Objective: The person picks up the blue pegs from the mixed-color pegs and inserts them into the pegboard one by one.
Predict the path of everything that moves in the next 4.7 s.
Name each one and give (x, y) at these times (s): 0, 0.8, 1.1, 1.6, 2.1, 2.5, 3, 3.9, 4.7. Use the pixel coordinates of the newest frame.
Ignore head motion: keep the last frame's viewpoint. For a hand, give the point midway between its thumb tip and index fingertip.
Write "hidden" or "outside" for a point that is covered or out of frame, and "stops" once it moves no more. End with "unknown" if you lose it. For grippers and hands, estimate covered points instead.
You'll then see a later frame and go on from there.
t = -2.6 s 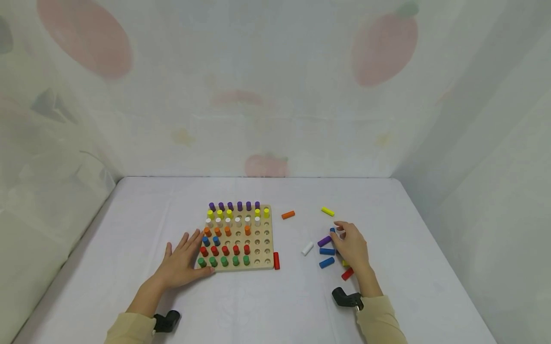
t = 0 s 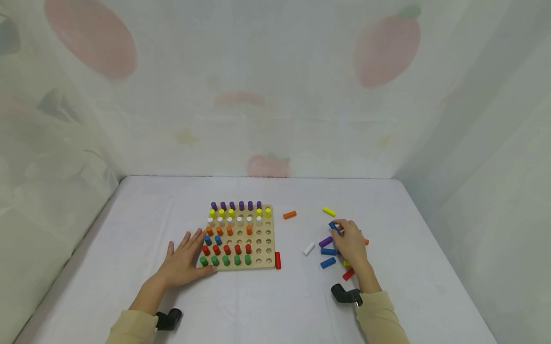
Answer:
blue peg: (335, 227) (324, 222) (319, 220) (310, 221) (298, 222) (288, 223) (273, 226) (257, 229) (238, 233)
right hand: (327, 228) (317, 221) (312, 220) (303, 222) (291, 223) (280, 225) (266, 226) (247, 230) (230, 236)

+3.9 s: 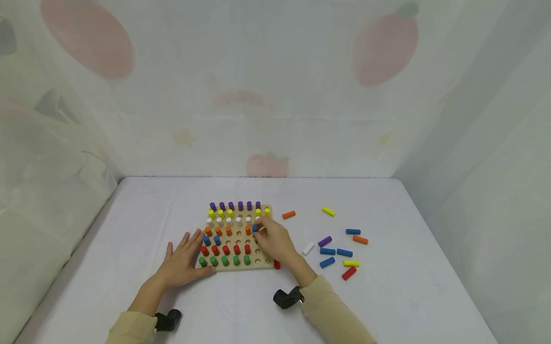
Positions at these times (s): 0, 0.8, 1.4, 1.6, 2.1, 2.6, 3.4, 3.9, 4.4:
blue peg: (256, 229) (238, 234) (232, 235) (230, 235) (229, 235) stops
right hand: (246, 231) (229, 236) (222, 237) stops

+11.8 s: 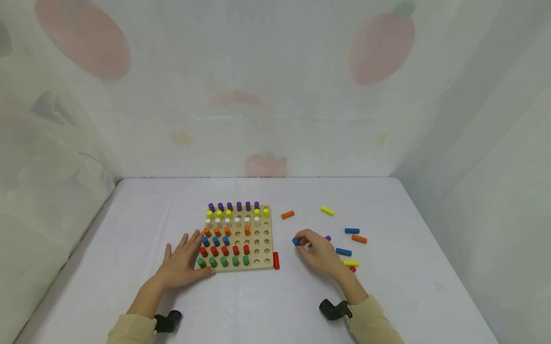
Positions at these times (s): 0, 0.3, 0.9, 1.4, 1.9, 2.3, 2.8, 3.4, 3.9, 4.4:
blue peg: (297, 242) (291, 239) (278, 236) (267, 232) (257, 232) (251, 234) (242, 235) (237, 236) (237, 237) hidden
right hand: (289, 244) (282, 240) (269, 238) (259, 233) (250, 233) (243, 234) (234, 236) (229, 238) (228, 240) unknown

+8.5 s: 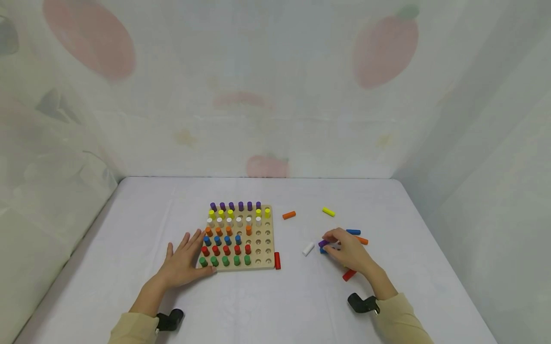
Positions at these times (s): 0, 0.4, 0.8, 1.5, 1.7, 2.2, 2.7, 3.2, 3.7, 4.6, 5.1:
blue peg: (324, 250) (328, 249) (328, 250) (329, 249) (328, 248) (325, 244) (319, 238) (309, 236) (299, 236) (281, 234) (273, 234)
right hand: (318, 246) (318, 250) (318, 252) (317, 252) (317, 250) (316, 246) (311, 241) (301, 238) (292, 238) (273, 236) (265, 234)

